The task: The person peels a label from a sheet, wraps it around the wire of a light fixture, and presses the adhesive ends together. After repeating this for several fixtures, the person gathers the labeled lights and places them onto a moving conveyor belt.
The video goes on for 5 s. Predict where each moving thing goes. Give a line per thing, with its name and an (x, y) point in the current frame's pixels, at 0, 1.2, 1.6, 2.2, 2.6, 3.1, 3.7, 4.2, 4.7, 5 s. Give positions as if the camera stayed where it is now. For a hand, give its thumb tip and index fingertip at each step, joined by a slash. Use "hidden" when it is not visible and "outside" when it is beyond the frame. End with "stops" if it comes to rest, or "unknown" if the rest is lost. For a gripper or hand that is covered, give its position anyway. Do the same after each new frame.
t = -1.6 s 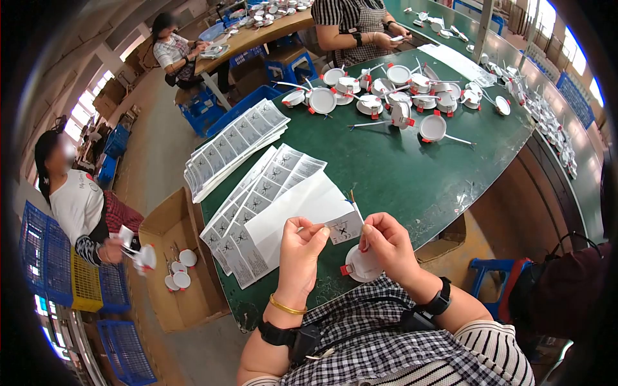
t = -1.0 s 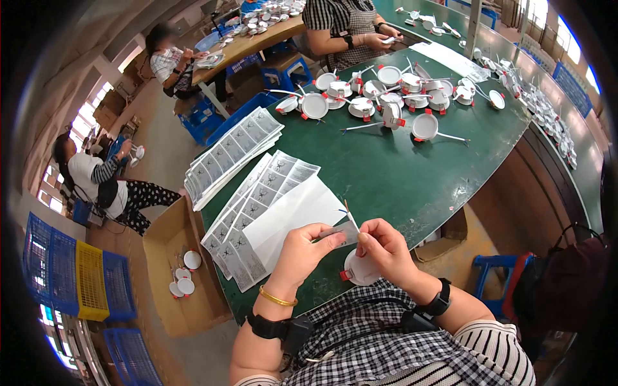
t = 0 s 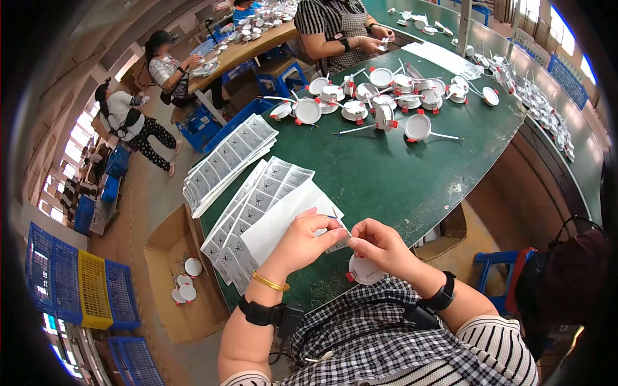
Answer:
round white light fixture with red clips and wire: (367, 267) (368, 272) (365, 276) (366, 282) (364, 282) (364, 285) (370, 247) (371, 251) (375, 257) (379, 262)
silver printed label: (338, 241) (345, 232) (342, 237) (336, 258) (330, 260) (325, 255) (327, 275) (335, 298) stops
left hand: (342, 234)/(339, 235) (333, 239)/(333, 245) (330, 235)/(327, 242) (339, 245)/(338, 246) (336, 254)/(334, 254) (332, 267)/(331, 264) (315, 270)/(316, 261) (329, 289)/(335, 285) (327, 289)/(335, 284) (324, 289)/(330, 288)
right hand: (352, 241)/(354, 241) (362, 233)/(361, 238) (358, 238)/(357, 241) (348, 255)/(349, 255) (346, 260)/(346, 255) (341, 272)/(346, 257) (353, 277)/(349, 270) (357, 292)/(349, 288) (358, 297)/(352, 294) (360, 299)/(352, 294)

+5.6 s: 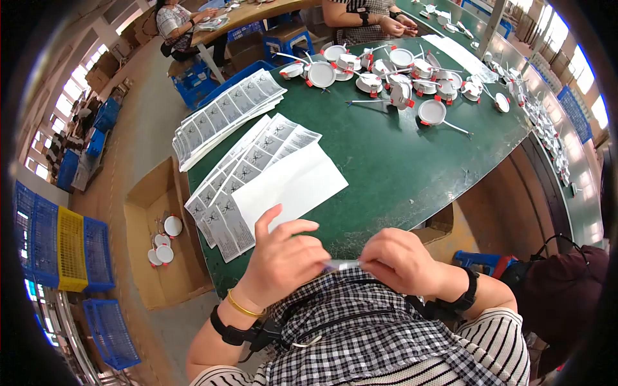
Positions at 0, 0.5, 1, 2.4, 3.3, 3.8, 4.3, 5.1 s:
round white light fixture with red clips and wire: (373, 262) (361, 281) (307, 262) (177, 253) stops
silver printed label: (342, 264) (324, 241) (259, 246) hidden hidden hidden hidden hidden
round white light fixture with red clips and wire: (432, 112) (432, 112) (432, 112) hidden (318, 249) (321, 237) stops
left hand: (322, 261)/(323, 255) (309, 250)/(310, 246) (242, 250)/(248, 242) (362, 266)/(366, 246) (314, 263)/(312, 240) (315, 257)/(315, 235) (221, 204)/(217, 196) (223, 210)/(222, 203)
right hand: (370, 265)/(369, 258) (347, 242)/(346, 241) (297, 235)/(295, 231) (383, 231)/(371, 229) (303, 244)/(291, 229) (292, 200)/(283, 193) (282, 197)/(261, 183) (278, 208)/(260, 196)

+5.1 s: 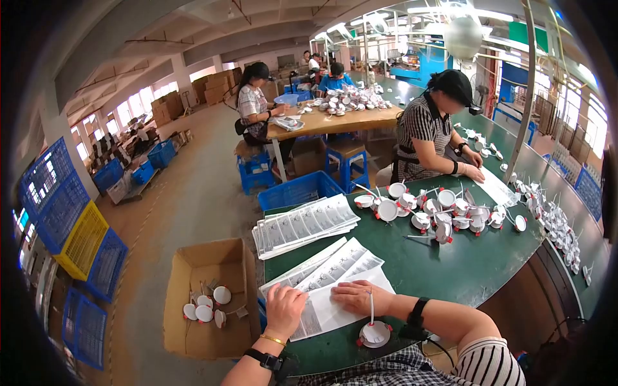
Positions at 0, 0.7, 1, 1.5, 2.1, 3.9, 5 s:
round white light fixture with red clips and wire: (375, 334) (375, 334) (375, 334) (375, 334) (375, 334) (376, 346) (374, 347)
silver printed label: (309, 317) (291, 321) (320, 327) (376, 327) (378, 332) (369, 310) (369, 310)
left hand: (305, 302)/(306, 297) (291, 338)/(291, 334) (304, 332)/(305, 324) (355, 337)/(351, 321) (372, 338)/(370, 329) (364, 311)/(361, 310) (363, 311)/(361, 309)
right hand: (346, 309)/(335, 298) (347, 307)/(330, 296) (369, 289)/(361, 276) (401, 328)/(399, 323) (398, 327)/(395, 322) unknown

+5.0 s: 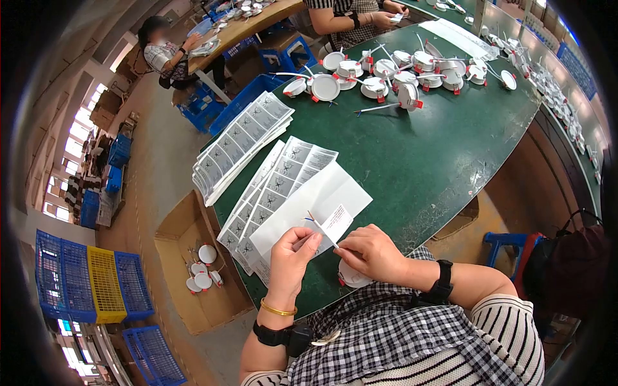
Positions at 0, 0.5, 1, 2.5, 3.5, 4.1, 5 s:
round white light fixture with red clips and wire: (354, 273) (353, 265) (360, 257) (370, 258) stops
silver printed label: (332, 227) (332, 225) (322, 231) (337, 237) (341, 233) (341, 227) (347, 228)
left hand: (317, 237)/(316, 233) (318, 236)/(316, 233) (314, 239)/(309, 229) (325, 243)/(321, 244) (326, 239)/(322, 241) (325, 232)/(312, 226) (339, 225)/(339, 227)
right hand: (341, 254)/(344, 252) (339, 247)/(343, 236) (343, 237)/(345, 230) (361, 240)/(362, 235) (363, 233)/(361, 231) (363, 225)/(362, 225) (367, 226)/(365, 226)

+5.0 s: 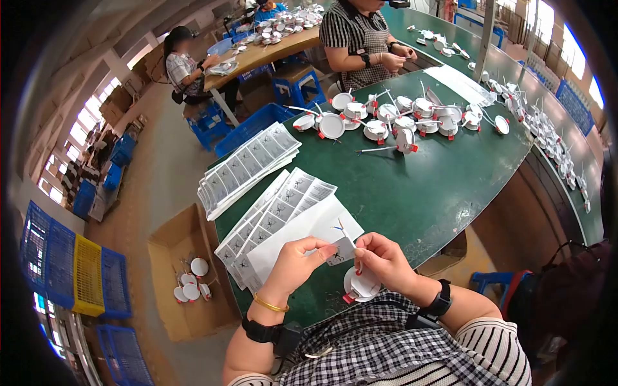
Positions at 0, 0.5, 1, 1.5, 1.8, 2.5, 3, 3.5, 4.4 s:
round white light fixture with red clips and wire: (361, 284) (361, 284) (365, 280) (366, 283) (365, 287) (368, 288) (368, 287) (372, 284) (211, 268)
silver printed label: (340, 252) (337, 252) (340, 246) (339, 251) (338, 259) (336, 252) (334, 255) (343, 250) (195, 274)
left hand: (333, 248)/(332, 251) (342, 249)/(341, 242) (336, 238)/(336, 240) (331, 243)/(332, 246) (343, 250)/(339, 250) (338, 265)/(337, 262) (334, 270)/(334, 266) (325, 261)/(324, 261) (187, 277)/(185, 274)
right hand: (358, 251)/(356, 252) (353, 252)/(351, 254) (354, 246)/(357, 249) (355, 252)/(357, 254) (349, 261)/(352, 260) (348, 269)/(350, 263) (348, 272)/(351, 266) (354, 250)/(355, 253) (380, 178)/(373, 165)

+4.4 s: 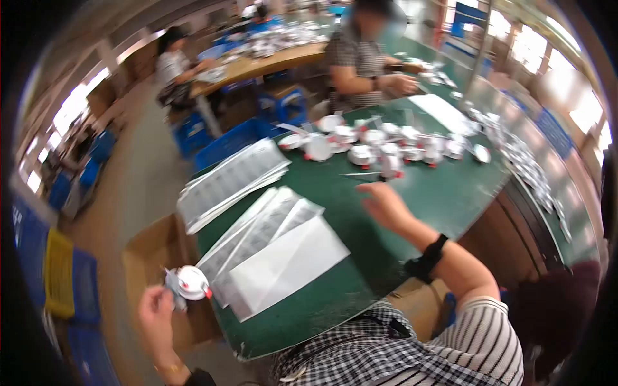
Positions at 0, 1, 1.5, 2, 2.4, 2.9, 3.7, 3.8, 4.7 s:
round white light fixture with red clips and wire: (192, 283) (178, 318) stops
silver printed label: (175, 288) (180, 341) (180, 341) (180, 341) (180, 341) (180, 341) (180, 341) (180, 341) hidden
round white light fixture with red clips and wire: (391, 165) (346, 274) (353, 289) (350, 299) (348, 284) stops
white label backing sheet: (285, 267) (285, 267) (285, 267) (285, 267) (285, 267) (279, 269) (330, 240) (327, 242) (430, 225)
silver printed label: hidden (234, 297) (234, 297) (234, 297) (234, 297) (234, 297) (285, 266) (284, 267) (257, 268)
left hand: (171, 293)/(169, 289) (287, 299)/(290, 288) (355, 306)/(364, 281) (355, 308)/(359, 287) (354, 301)/(356, 280) (217, 276)/(217, 270) (275, 244)/(272, 243) (273, 244)/(272, 244) (218, 287)/(220, 279)
right hand: (367, 202)/(361, 189) (363, 255)/(355, 254) (357, 263)/(348, 268) (337, 288)/(336, 279) (337, 263)/(334, 262) (337, 247)/(321, 241) (341, 234)/(329, 221) (342, 234)/(329, 219) (451, 241)/(459, 231)

